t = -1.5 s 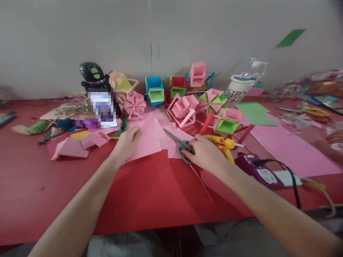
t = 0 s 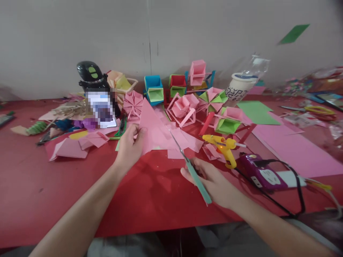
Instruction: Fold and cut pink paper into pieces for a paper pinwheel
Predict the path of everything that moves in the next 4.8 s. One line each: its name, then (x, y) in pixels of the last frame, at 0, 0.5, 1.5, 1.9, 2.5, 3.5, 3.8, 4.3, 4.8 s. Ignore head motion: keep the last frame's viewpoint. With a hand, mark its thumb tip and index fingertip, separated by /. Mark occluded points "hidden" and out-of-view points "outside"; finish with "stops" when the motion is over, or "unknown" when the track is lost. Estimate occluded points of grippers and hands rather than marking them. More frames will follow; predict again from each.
left hand: (143, 129)/(142, 136) (141, 127)/(140, 132) (141, 128)/(141, 131) (142, 128)/(142, 132) (142, 128)/(142, 132) (141, 126)/(140, 130) (144, 128)/(143, 132) (148, 131)/(148, 136) (150, 133)/(148, 138)

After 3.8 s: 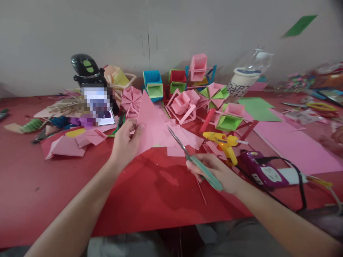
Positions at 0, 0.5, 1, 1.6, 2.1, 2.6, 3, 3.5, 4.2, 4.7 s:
pink folded paper sheet: (152, 127) (154, 130) (156, 131) (157, 132) (157, 131) (155, 130) (162, 136) (163, 138) stops
left hand: (142, 126)/(142, 129) (147, 129)/(147, 133) (149, 130)/(147, 136) (151, 130)/(152, 129) (150, 130)/(152, 129) (148, 129)/(148, 131) (155, 132)/(157, 135) (160, 135)/(159, 137) stops

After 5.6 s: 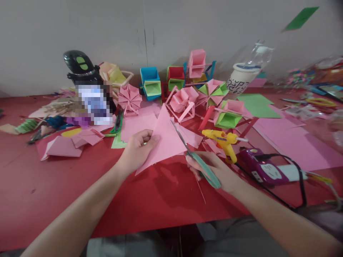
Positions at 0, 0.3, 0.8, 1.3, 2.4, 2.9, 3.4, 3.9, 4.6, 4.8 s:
pink folded paper sheet: (165, 141) (167, 143) (168, 145) (169, 147) (167, 148) (167, 147) (165, 145) (167, 148) (170, 154) (170, 155)
left hand: (163, 137)/(161, 140) (162, 137)/(164, 140) (165, 140)/(165, 142) (168, 143)/(165, 148) (166, 140)/(163, 147) (166, 140)/(164, 146) (163, 139)/(162, 143) (165, 141)/(163, 147) (170, 148)/(164, 153) (171, 149)/(166, 153)

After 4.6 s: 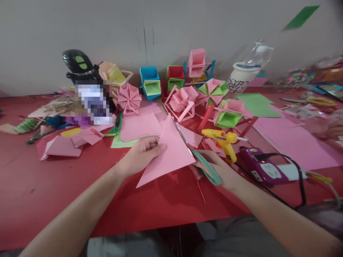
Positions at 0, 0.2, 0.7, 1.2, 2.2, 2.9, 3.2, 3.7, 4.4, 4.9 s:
pink folded paper sheet: (169, 153) (170, 155) (170, 155) (167, 149) (164, 157) (162, 158) (164, 160) stops
green-handled scissors: (193, 152) (193, 152) (193, 152) (192, 152) (187, 154) stops
left hand: (169, 148)/(164, 153) (170, 149)/(165, 153) (170, 148)/(162, 154) (167, 143)/(162, 150) (163, 132)/(155, 146) (164, 133)/(156, 146) (166, 133)/(159, 146) (164, 133)/(153, 146) (165, 133)/(159, 147) (165, 134)/(160, 147)
right hand: (188, 161)/(197, 169) (188, 161)/(198, 169) (189, 159)/(198, 168) (186, 159)/(196, 170) (183, 166)/(194, 169) (182, 164)/(194, 170) (183, 166)/(192, 169) (185, 167)/(192, 169) (184, 165)/(189, 168) (186, 167)/(192, 169)

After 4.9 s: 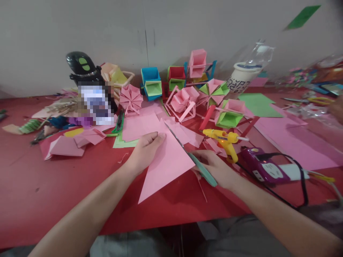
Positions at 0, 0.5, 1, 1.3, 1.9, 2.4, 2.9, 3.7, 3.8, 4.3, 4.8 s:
pink folded paper sheet: (165, 161) (164, 160) (167, 161) (167, 161) (166, 161) (168, 166) (169, 167) (167, 167) (162, 163) (153, 155) (150, 133)
green-handled scissors: (188, 152) (187, 153) (187, 152) (187, 151) (188, 151) (188, 151) (188, 151) (198, 143) (196, 142) (179, 136) (181, 142)
left hand: (167, 134)/(161, 147) (167, 133)/(160, 146) (169, 134)/(162, 147) (169, 134)/(162, 147) (170, 134)/(163, 147) (173, 138)/(167, 151) (174, 139)/(169, 151) (172, 139)/(160, 152) (167, 136)/(153, 148) (155, 131)/(141, 141) (144, 121)/(143, 127)
right hand: (187, 166)/(194, 168) (185, 167)/(194, 168) (187, 163)/(194, 167) (185, 162)/(193, 168) (187, 163)/(194, 167) (187, 160)/(192, 166) (187, 160)/(191, 167) (190, 148)/(205, 159) (191, 148)/(208, 156) (184, 137)/(189, 139) (158, 129)/(169, 138)

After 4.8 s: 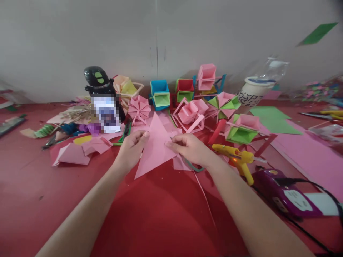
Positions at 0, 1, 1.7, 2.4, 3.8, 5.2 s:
pink folded paper sheet: (156, 147) (166, 141) (163, 142) (163, 150) (150, 151) (175, 163)
left hand: (151, 134)/(149, 139) (156, 150)/(158, 135) (158, 145)/(157, 145) (146, 142)/(151, 139) (151, 136)/(148, 133) (161, 142)/(160, 139)
right hand: (165, 143)/(176, 153) (171, 140)/(187, 149) (170, 145)/(170, 146) (178, 145)/(172, 139) (163, 151)/(162, 142) (164, 145)/(164, 142)

